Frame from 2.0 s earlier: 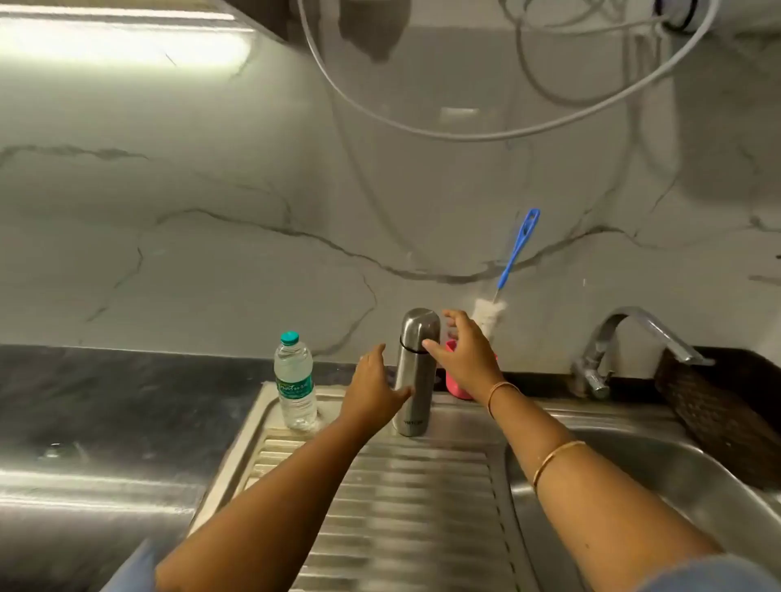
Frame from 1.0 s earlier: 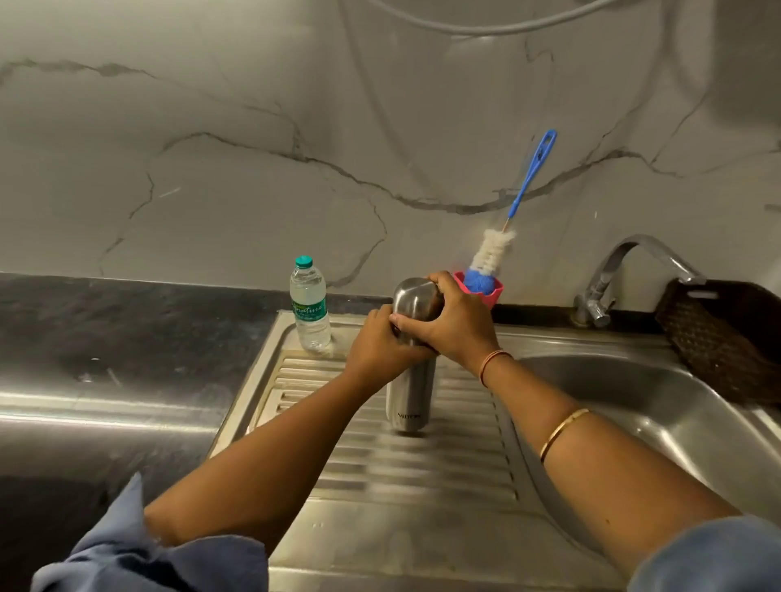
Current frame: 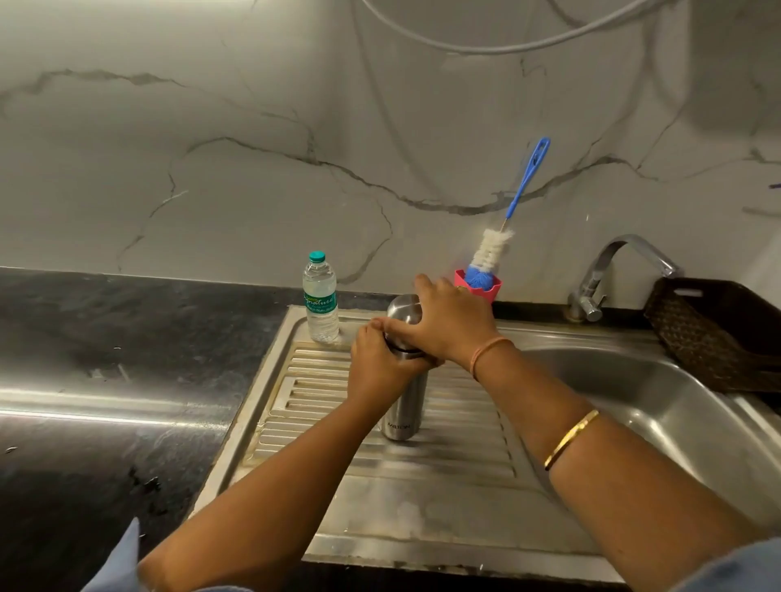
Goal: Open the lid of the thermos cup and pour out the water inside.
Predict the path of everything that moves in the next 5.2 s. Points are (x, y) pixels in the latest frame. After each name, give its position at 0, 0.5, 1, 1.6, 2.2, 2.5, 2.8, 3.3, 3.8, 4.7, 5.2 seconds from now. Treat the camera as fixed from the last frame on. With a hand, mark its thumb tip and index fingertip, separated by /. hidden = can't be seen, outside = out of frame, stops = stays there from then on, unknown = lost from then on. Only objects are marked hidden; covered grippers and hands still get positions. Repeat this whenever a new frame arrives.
steel thermos cap: (406, 319) (408, 317) (410, 321) (408, 320) (413, 323) (412, 321) (411, 321) (410, 321) (404, 319) (403, 315) (473, 307)
left hand: (444, 359)/(398, 329) (441, 353)/(408, 328) (443, 355)/(408, 330) (440, 353)/(405, 330) (439, 364)/(419, 325) (440, 363)/(399, 324) (442, 362)/(401, 328) (436, 350)/(394, 328) (436, 355)/(401, 330) (427, 358)/(392, 329) (426, 360)/(395, 322)
right hand: (378, 315)/(414, 281) (379, 321)/(401, 300) (386, 324)/(396, 302) (381, 328)/(393, 303) (408, 337)/(381, 310) (393, 330)/(405, 303) (396, 346)/(383, 305) (400, 335)/(405, 305) (395, 337)/(381, 288) (386, 313)/(410, 299) (457, 296)/(473, 289)

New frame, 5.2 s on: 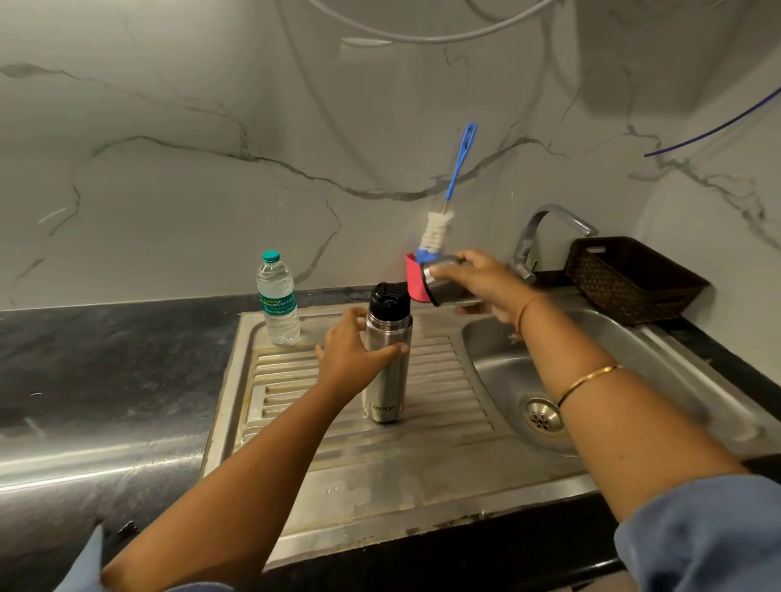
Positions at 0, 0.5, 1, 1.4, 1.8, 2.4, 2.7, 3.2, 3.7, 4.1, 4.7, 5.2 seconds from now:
steel thermos cap: (447, 281) (436, 345) (429, 351) stops
left hand: (406, 339)/(368, 309) (408, 342)/(366, 303) (425, 341)/(373, 310) (418, 321)/(375, 310) (412, 320)/(386, 314) (414, 321)/(382, 305) (414, 323)/(382, 305) (414, 322)/(376, 301) (414, 325)/(381, 296) (413, 324)/(375, 303) (416, 323)/(378, 299) (415, 324)/(371, 302)
right hand: (427, 274)/(438, 266) (430, 352)/(436, 327) (418, 325)/(421, 306) (360, 299)/(395, 291) (364, 306)/(381, 293) (376, 316)/(372, 301) (362, 307)/(387, 296) (363, 307)/(390, 292) (370, 298)/(389, 287) (360, 303)/(394, 296) (375, 313)/(374, 289) (382, 306)/(369, 282)

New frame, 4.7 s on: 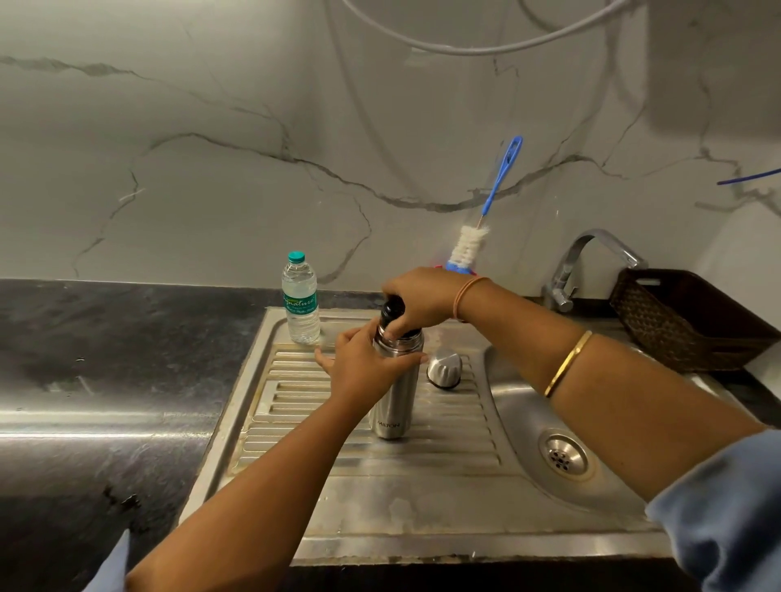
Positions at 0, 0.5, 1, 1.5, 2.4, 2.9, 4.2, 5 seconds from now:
steel thermos body: (397, 388) (395, 387) (397, 377) (398, 375) (399, 375) (427, 409) (604, 423) (604, 432)
black thermos stopper: (395, 315) (399, 306) (473, 297) (473, 395) (455, 409) hidden (462, 410) (462, 410)
left hand: (425, 344)/(391, 313) (425, 345)/(385, 315) (423, 348)/(383, 314) (422, 350)/(381, 314) (426, 364)/(397, 325) (463, 391)/(421, 352) (542, 493)/(492, 443) (540, 492)/(491, 443)
right hand: (383, 328)/(387, 302) (391, 322)/(382, 295) (461, 284)/(463, 278) (462, 410)/(471, 388) (452, 408)/(465, 364) (394, 427)/(428, 375) (583, 433)/(594, 389) (587, 445)/(595, 401)

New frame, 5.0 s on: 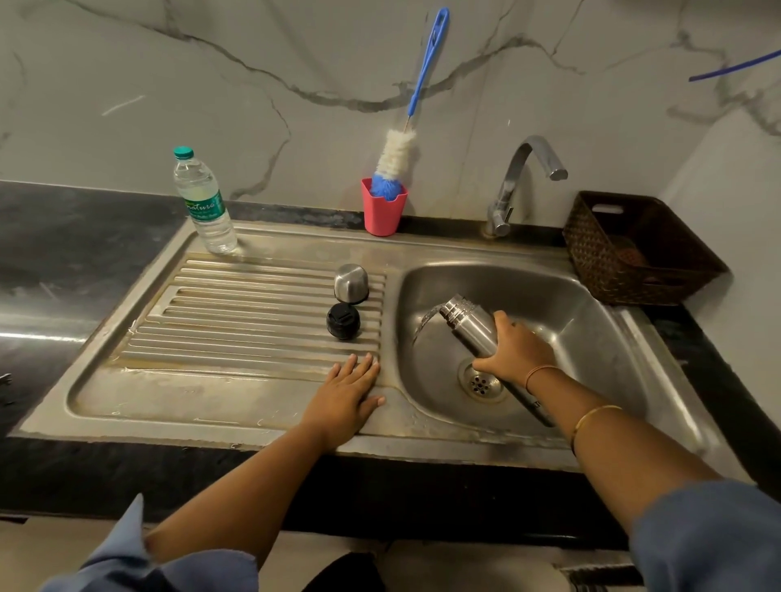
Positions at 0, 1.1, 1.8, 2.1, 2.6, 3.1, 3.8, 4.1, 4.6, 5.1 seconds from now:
steel thermos body: (494, 354) (497, 359) (497, 354) (495, 351) (493, 351) (494, 349) (498, 344) stops

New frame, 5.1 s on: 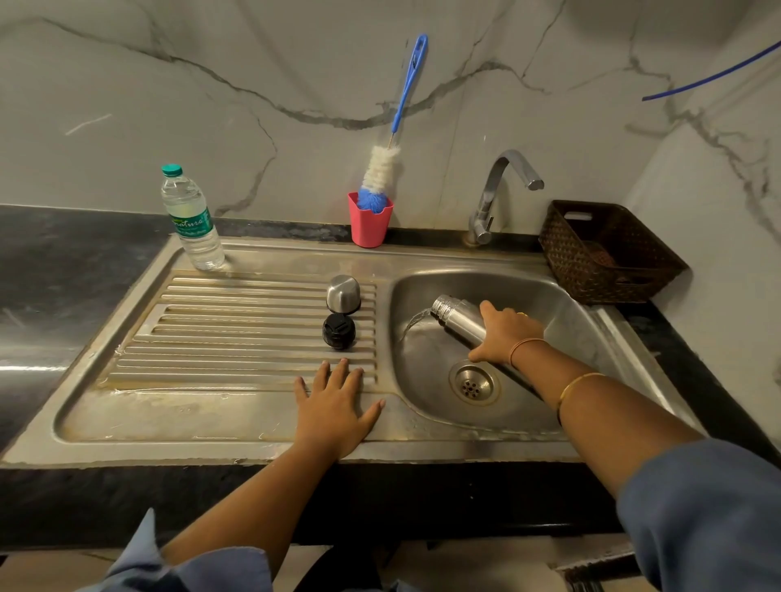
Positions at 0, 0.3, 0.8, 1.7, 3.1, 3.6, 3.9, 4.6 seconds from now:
steel thermos body: (489, 339) (488, 337) (490, 337) (499, 333) (485, 307) (493, 310) (511, 353) (411, 332)
left hand: (384, 398)/(361, 363) (383, 399)/(361, 364) (383, 398)/(360, 364) (384, 397)/(359, 363) (382, 397)/(358, 361) (383, 400)/(359, 365) (384, 400)/(361, 364) (359, 411)/(347, 377)
right hand: (471, 357)/(486, 319) (470, 357)/(484, 320) (470, 357)/(485, 319) (469, 357)/(477, 317) (470, 314)/(450, 272) (461, 324)/(469, 276) (478, 376)/(477, 340) (376, 326)/(398, 278)

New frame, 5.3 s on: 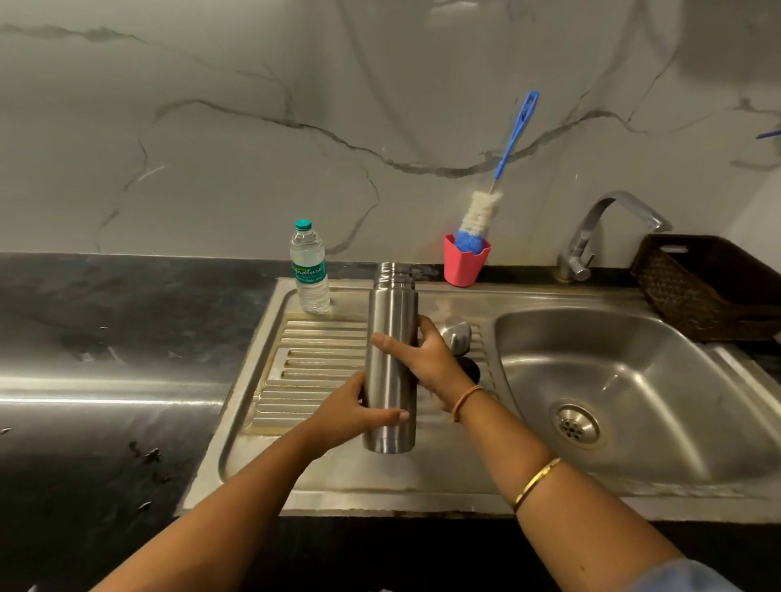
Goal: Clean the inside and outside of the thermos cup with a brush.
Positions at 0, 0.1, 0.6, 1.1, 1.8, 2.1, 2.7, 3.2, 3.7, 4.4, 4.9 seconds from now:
steel thermos body: (392, 361) (381, 350) (344, 324) (364, 279) (373, 284) stops
blue and white bottle brush: (492, 190) (492, 190) (492, 190) (492, 190) (492, 190) (492, 190) (492, 190) (492, 190) (492, 190) (486, 189) (512, 164)
left hand: (408, 416)/(388, 374) (395, 400)/(375, 368) (344, 313)/(343, 333) (345, 369)/(331, 343) (338, 376)/(329, 344) (337, 377)/(329, 346) (332, 350)/(321, 328) (352, 363)/(340, 343) (411, 380)/(393, 357) stops
right hand: (374, 339)/(394, 315) (375, 321)/(390, 304) (358, 330)/(369, 273) (350, 313)/(368, 295) (356, 310)/(379, 301) (355, 313)/(382, 304) (356, 334)/(403, 303) (393, 331)/(417, 295) (515, 227)/(511, 212) (517, 166)/(502, 163) (550, 137)/(546, 140)

